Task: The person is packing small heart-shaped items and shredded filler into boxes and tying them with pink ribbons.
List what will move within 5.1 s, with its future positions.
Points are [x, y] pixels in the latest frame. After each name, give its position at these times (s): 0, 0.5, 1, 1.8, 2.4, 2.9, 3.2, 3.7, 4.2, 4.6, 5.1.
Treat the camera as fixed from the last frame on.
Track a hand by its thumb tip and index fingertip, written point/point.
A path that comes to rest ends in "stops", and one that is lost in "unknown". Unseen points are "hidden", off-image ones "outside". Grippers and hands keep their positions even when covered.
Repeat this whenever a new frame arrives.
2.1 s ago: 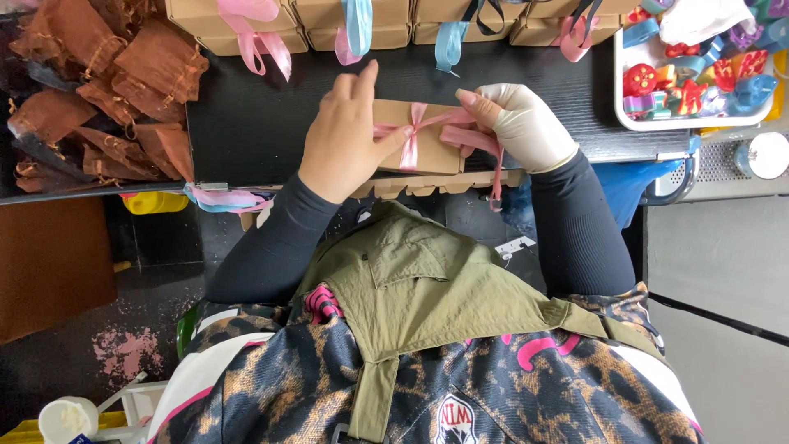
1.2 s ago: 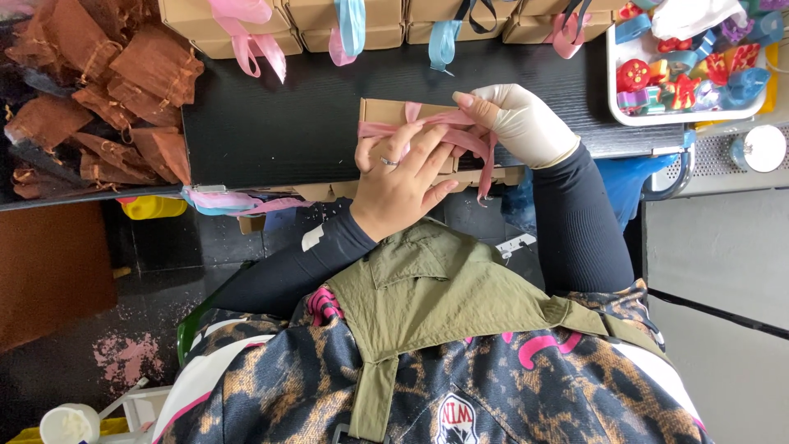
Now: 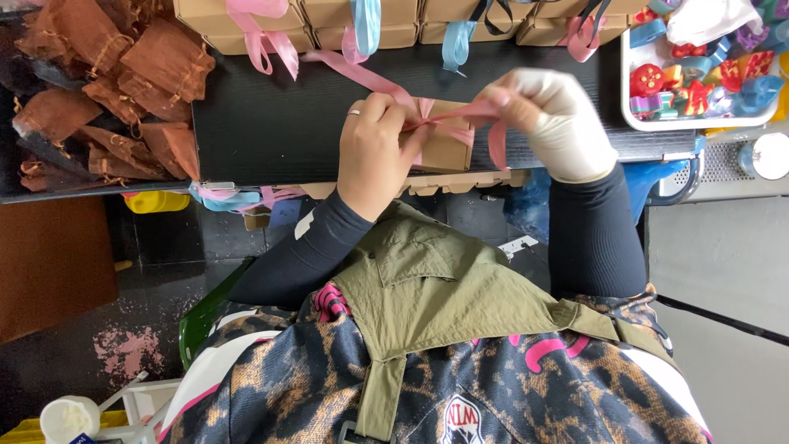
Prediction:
small brown cardboard box: [425, 133] [433, 136] [435, 145] [439, 147] [449, 155] [430, 137] [435, 140] [435, 142] [419, 132] [413, 132] [412, 131]
pink satin ribbon: [427, 121] [433, 113] [434, 121] [438, 120] [449, 133] [438, 136] [441, 142] [436, 143] [418, 133] [410, 134] [409, 132]
left hand: [424, 126]/[409, 125] [437, 120]/[427, 114] [434, 121]/[428, 91] [434, 113]/[428, 88] [456, 175]/[470, 104] [427, 151]/[386, 102] [412, 158]/[387, 156] [388, 147]/[370, 155] [378, 143]/[366, 137] [414, 226]/[416, 214] [400, 143]/[377, 139]
right hand: [496, 97]/[485, 112] [512, 104]/[540, 85] [463, 145]/[475, 119] [423, 165]/[428, 128] [481, 172]/[493, 165] [472, 135]/[491, 115] [458, 142]/[467, 115] [474, 153]/[448, 144] [449, 158]/[427, 133] [443, 157]/[421, 131] [441, 154]/[420, 132]

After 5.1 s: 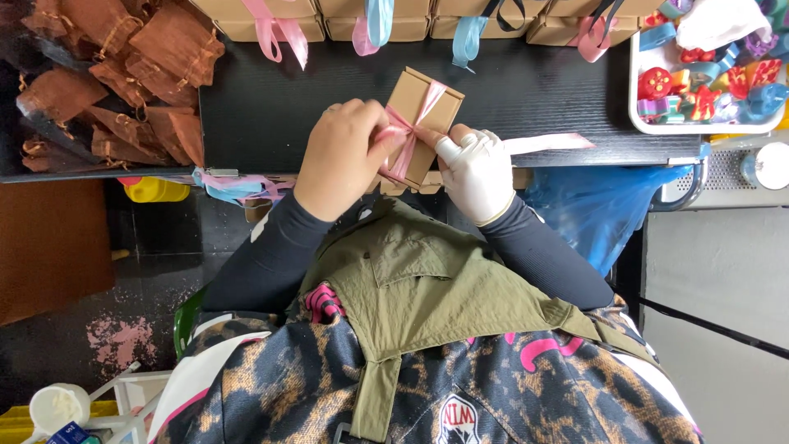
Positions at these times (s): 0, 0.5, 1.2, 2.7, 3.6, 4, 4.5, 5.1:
pink satin ribbon: [412, 130] [410, 131] [411, 128] [407, 132] [413, 141] [418, 143] [424, 144] [425, 142]
left hand: [403, 140]/[379, 135] [374, 130]/[349, 169] [403, 132]/[423, 108] [356, 119]/[377, 123] [415, 138]/[388, 136] [416, 142]/[394, 135] [419, 140]/[426, 114] [421, 138]/[425, 118]
right hand: [443, 153]/[422, 130] [441, 155]/[420, 132] [444, 153]/[421, 134] [439, 150]/[416, 131] [444, 149]/[429, 141] [446, 133]/[452, 119] [471, 144]/[456, 163] [448, 187]/[458, 178]

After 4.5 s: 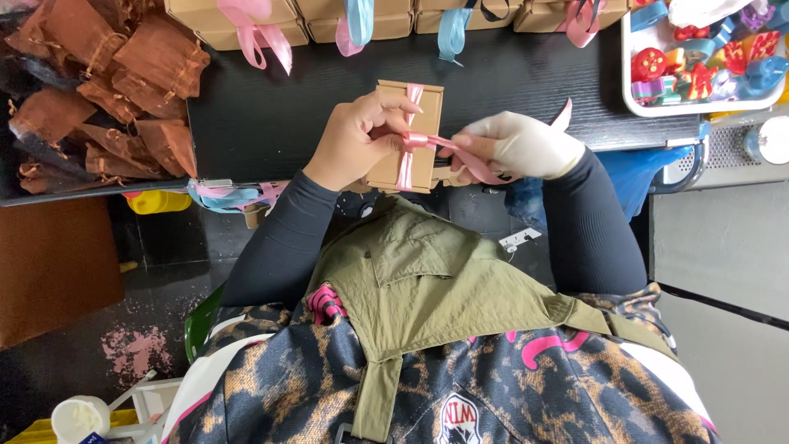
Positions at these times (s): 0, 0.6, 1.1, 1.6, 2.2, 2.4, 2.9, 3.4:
left hand: [407, 137]/[412, 110] [410, 135]/[411, 114] [414, 146]/[422, 100] [417, 131]/[425, 107] [423, 132]/[424, 116] [423, 129]/[421, 118] [419, 133]/[403, 107] [356, 133]/[322, 98]
right hand: [460, 138]/[447, 158] [440, 183]/[450, 173] [457, 101]/[441, 108] [404, 177]/[418, 169] [420, 131]/[434, 124] [421, 129]/[433, 122] [422, 131]/[436, 135] [455, 110]/[469, 125]

